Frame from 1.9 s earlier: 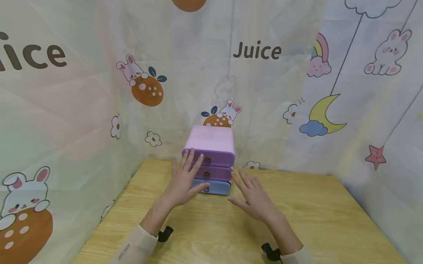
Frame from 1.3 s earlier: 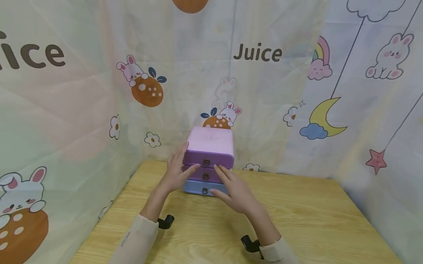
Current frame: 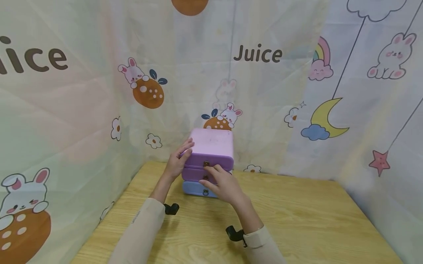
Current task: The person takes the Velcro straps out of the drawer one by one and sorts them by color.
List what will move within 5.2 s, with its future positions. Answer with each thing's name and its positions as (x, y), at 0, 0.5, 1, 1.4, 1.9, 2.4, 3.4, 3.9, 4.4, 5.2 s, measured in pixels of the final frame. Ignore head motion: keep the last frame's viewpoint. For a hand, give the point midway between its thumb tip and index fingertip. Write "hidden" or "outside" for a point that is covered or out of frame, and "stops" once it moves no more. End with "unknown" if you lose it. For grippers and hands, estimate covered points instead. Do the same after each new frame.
purple top drawer: (208, 161) (208, 161) (208, 161) (210, 163) (211, 164) (208, 169) (205, 184) stops
right hand: (203, 176) (203, 176) (208, 173) (209, 171) (209, 174) (210, 179) (208, 199) (206, 190) (209, 178) (212, 180)

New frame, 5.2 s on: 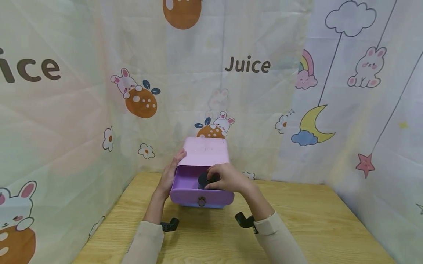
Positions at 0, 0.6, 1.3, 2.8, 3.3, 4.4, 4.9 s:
black Velcro strap roll: (208, 180) (211, 176) (236, 166) (245, 196) stops
right hand: (208, 186) (211, 183) (235, 174) (244, 192) (238, 169) (214, 184) (213, 188)

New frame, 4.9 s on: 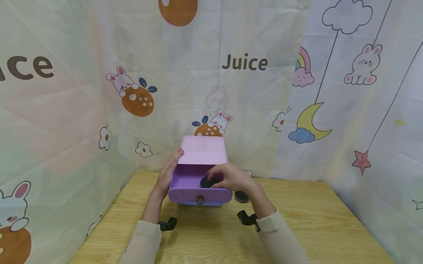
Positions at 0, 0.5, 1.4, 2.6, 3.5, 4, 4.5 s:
black Velcro strap roll: (209, 182) (210, 182) (215, 173) (232, 170) (245, 176) (247, 197) (244, 208)
right hand: (211, 187) (212, 189) (218, 180) (233, 176) (244, 179) (247, 201) (246, 211)

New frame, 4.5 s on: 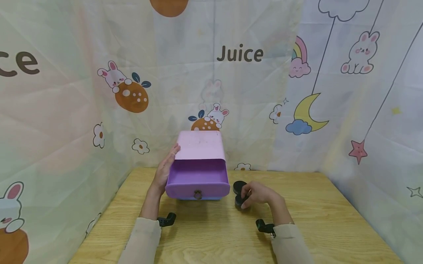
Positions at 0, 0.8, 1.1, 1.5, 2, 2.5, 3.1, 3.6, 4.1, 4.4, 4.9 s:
right hand: (245, 205) (246, 204) (245, 196) (237, 168) (224, 166) (210, 177) (200, 194) (200, 213) (202, 204) (200, 201) (197, 194)

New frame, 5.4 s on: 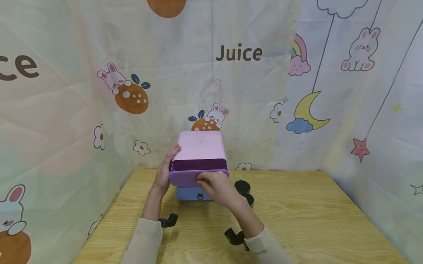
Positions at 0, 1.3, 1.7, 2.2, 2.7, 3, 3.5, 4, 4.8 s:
purple top drawer: (198, 175) (200, 164) stops
purple middle drawer: hidden (198, 179) (198, 179) (198, 179) (198, 179) (198, 178) (198, 180) (197, 185) (197, 198)
right hand: (198, 184) (198, 173) (198, 180) (198, 193) (200, 192) (201, 186) (199, 189) (199, 195) (201, 214)

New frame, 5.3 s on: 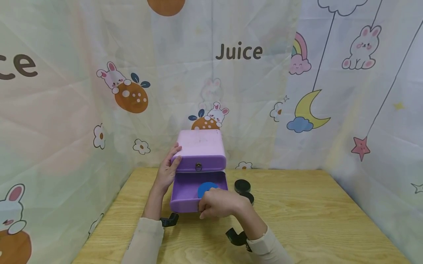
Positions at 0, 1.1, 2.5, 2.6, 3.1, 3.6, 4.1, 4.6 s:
blue Velcro strap roll: (208, 188) (208, 188) (207, 189) (207, 188) (208, 187) (212, 183) (224, 176) (239, 173)
right hand: (201, 221) (203, 185) (208, 194) (207, 193) (208, 194) (212, 188) (226, 182) (240, 177)

